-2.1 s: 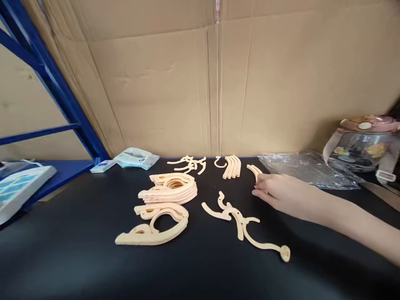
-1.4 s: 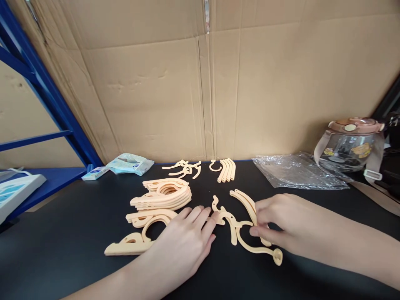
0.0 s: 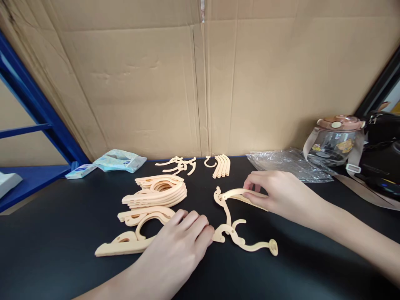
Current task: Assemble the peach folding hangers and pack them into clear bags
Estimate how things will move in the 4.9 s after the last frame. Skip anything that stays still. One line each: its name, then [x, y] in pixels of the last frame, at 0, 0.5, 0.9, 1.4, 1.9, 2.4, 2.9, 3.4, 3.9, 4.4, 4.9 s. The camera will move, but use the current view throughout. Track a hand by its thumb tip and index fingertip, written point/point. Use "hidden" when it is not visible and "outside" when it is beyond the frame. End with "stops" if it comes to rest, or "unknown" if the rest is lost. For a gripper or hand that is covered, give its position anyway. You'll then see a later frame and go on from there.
peach hanger hook: [248, 247] [248, 247] [248, 247] [244, 244] [246, 221] [235, 189] [241, 204] [271, 234] [246, 221] [238, 228] [234, 241]
peach long hanger arm: [244, 193] [241, 183] [246, 231] [202, 258] [223, 271] [232, 288] [209, 289] [191, 239] [191, 231] [191, 231] [190, 234]
peach notched hanger end piece: [219, 234] [219, 228] [216, 226] [218, 222] stops
left hand: [204, 233]/[207, 238] [203, 228]/[208, 231] [211, 231]/[222, 209] [206, 236]/[217, 232] [207, 249]/[231, 240] outside outside [217, 249]/[213, 250] [213, 241]/[213, 241] [213, 240]/[211, 246] [215, 246]/[212, 256]
right hand: [245, 191]/[250, 195] [245, 182]/[238, 183] [230, 217]/[216, 194] [245, 253]/[251, 237] [252, 203]/[248, 205] [243, 188]/[244, 181] [238, 191]/[244, 195] [235, 206]/[236, 216] [234, 244]/[230, 235] [234, 254]/[226, 236] [234, 262]/[226, 247]

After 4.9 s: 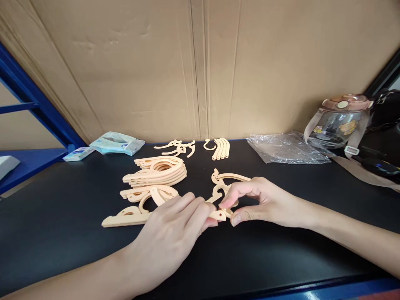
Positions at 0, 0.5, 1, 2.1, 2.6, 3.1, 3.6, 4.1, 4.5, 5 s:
peach hanger hook: [231, 210] [239, 214] [227, 196] [232, 193] [237, 177] [237, 181] [238, 183] [267, 154] [250, 171] [241, 176]
peach long hanger arm: [189, 206] [196, 212] [189, 201] [178, 229] [191, 193] [190, 199] [189, 202] [183, 199] [192, 218] [188, 237]
left hand: [213, 215]/[210, 224] [218, 222]/[216, 231] [212, 209]/[216, 202] [219, 242]/[223, 242] [207, 205]/[214, 200] [207, 211]/[219, 205] [208, 214]/[216, 209] [207, 206]/[210, 196] [212, 207]/[207, 232] [218, 205]/[222, 217]
right hand: [231, 227]/[223, 216] [235, 239]/[227, 227] [230, 210]/[227, 207] [219, 212]/[226, 218] [229, 188]/[227, 182] [226, 195]/[231, 191] [223, 202]/[237, 192] [243, 167]/[259, 166] [232, 184]/[242, 177] [228, 190]/[234, 180]

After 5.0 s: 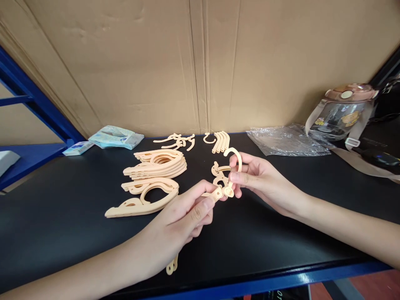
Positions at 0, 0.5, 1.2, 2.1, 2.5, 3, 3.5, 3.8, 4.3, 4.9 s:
peach hanger hook: [239, 166] [236, 169] [234, 168] [230, 170] [231, 171] [231, 176] [230, 174] [231, 173] [207, 168] [207, 167]
peach long hanger arm: [188, 225] [187, 227] [185, 235] [185, 235] [188, 236] [187, 239] [185, 229] [178, 228] [196, 239] [196, 242]
peach long hanger arm: [226, 168] [226, 168] [226, 168] [226, 168] [226, 168] [226, 168] [236, 169] [240, 170] [241, 151] [234, 158]
left hand: [217, 195]/[221, 207] [219, 194]/[219, 210] [221, 191]/[224, 210] [220, 190]/[221, 208] [221, 190]/[219, 208] [224, 198]/[222, 214] [221, 200]/[219, 216] [216, 187]/[221, 187] [216, 191]/[222, 189] [217, 191]/[219, 193]
right hand: [227, 180]/[233, 171] [220, 187]/[233, 181] [221, 180]/[233, 178] [220, 184]/[230, 179] [220, 184]/[229, 182] [218, 188]/[231, 184] [217, 180]/[220, 178] [231, 169]/[235, 164] [240, 156]/[240, 152] [246, 150]/[231, 156]

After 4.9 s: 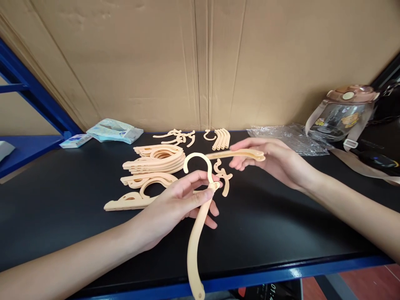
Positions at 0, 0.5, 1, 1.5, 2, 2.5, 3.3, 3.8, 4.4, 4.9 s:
peach hanger hook: [208, 163] [201, 158] [200, 156] [201, 154] [199, 154] [197, 156] [198, 157] [208, 152] [199, 152] [199, 154]
peach long hanger arm: [196, 235] [200, 231] [207, 227] [204, 235] [199, 236] [196, 237] [189, 239] [207, 240] [219, 243] [214, 241]
peach long hanger arm: [236, 153] [239, 164] [237, 172] [238, 174] [238, 178] [238, 182] [237, 187] [236, 185] [237, 189] [237, 192]
left hand: [218, 186]/[219, 188] [215, 182]/[215, 181] [211, 176]/[218, 166] [210, 180]/[215, 176] [210, 179]/[208, 181] [209, 182]/[205, 186] [206, 183]/[203, 186] [209, 181]/[219, 178] [207, 177]/[207, 183] [206, 180]/[204, 189]
right hand: [247, 146]/[233, 152] [233, 164]/[224, 163] [228, 172]/[228, 181] [232, 174]/[232, 187] [234, 180]/[227, 194] [232, 186]/[223, 193] [231, 194]/[230, 204] [230, 186]/[219, 196] [228, 190]/[219, 200] [229, 199]/[220, 208]

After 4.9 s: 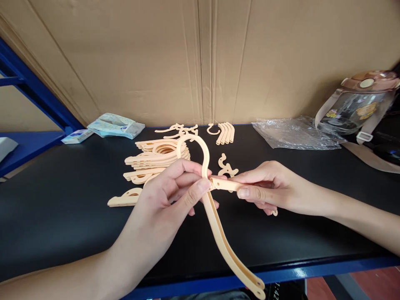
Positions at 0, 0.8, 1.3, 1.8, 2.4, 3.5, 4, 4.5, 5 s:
peach hanger hook: [204, 148] [202, 153] [204, 153] [217, 134] [189, 146] [203, 143] [240, 117] [274, 120] [283, 122]
peach long hanger arm: [223, 242] [228, 235] [228, 225] [214, 223] [216, 229] [201, 229] [213, 164] [234, 159] [245, 147]
peach long hanger arm: [245, 189] [244, 196] [239, 200] [245, 186] [242, 180] [248, 173] [263, 156] [298, 174] [298, 171]
peach notched hanger end piece: [223, 172] [223, 172] [223, 172] [223, 172] [223, 172] [223, 172] [223, 172] [223, 172] [221, 184]
left hand: [213, 177]/[210, 186] [211, 178]/[209, 188] [209, 173]/[210, 183] [218, 171]/[221, 186] [220, 176]/[220, 161] [219, 173]/[221, 155] [221, 177]/[225, 178] [221, 196]/[226, 179] [202, 184]/[214, 170]
right hand: [237, 196]/[226, 206] [234, 206]/[217, 203] [227, 208]/[236, 224] [230, 190]/[229, 201] [234, 179]/[236, 194] [237, 177]/[229, 166] [248, 148]/[243, 132] [245, 158]/[235, 155] [244, 151]/[247, 151]

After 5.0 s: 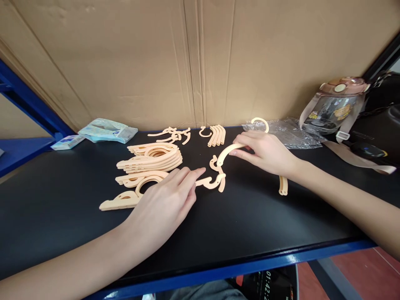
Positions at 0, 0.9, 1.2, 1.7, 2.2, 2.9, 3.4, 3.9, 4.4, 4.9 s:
peach hanger hook: [265, 124] [257, 134] [258, 134] [260, 133] [260, 145] hidden hidden hidden hidden hidden
peach long hanger arm: [233, 148] [228, 157] [227, 158] [228, 158] [226, 161] [225, 163] [225, 165] stops
peach long hanger arm: [280, 168] [280, 181] [279, 182] [280, 186] [283, 202] [284, 216] [277, 224] [277, 233] [276, 236] [273, 234]
peach notched hanger end piece: [208, 182] [201, 198] [201, 203] [197, 206] [198, 201] [199, 198] [200, 193] [201, 193] [202, 193] [202, 197]
left hand: [192, 184]/[204, 171] [204, 196]/[202, 203] [206, 189]/[201, 195] [206, 179]/[199, 194] [204, 176]/[209, 177] [204, 171]/[207, 169] [203, 169]/[212, 175] [202, 169]/[214, 185] [204, 169]/[216, 175] [205, 169]/[217, 178]
right hand: [232, 152]/[235, 152] [224, 163]/[236, 164] [224, 163]/[233, 163] [224, 162]/[231, 162] [222, 164]/[236, 172] [221, 164]/[234, 175] [221, 168]/[233, 177] [220, 169]/[234, 178] [220, 169]/[231, 178] [220, 167]/[230, 176]

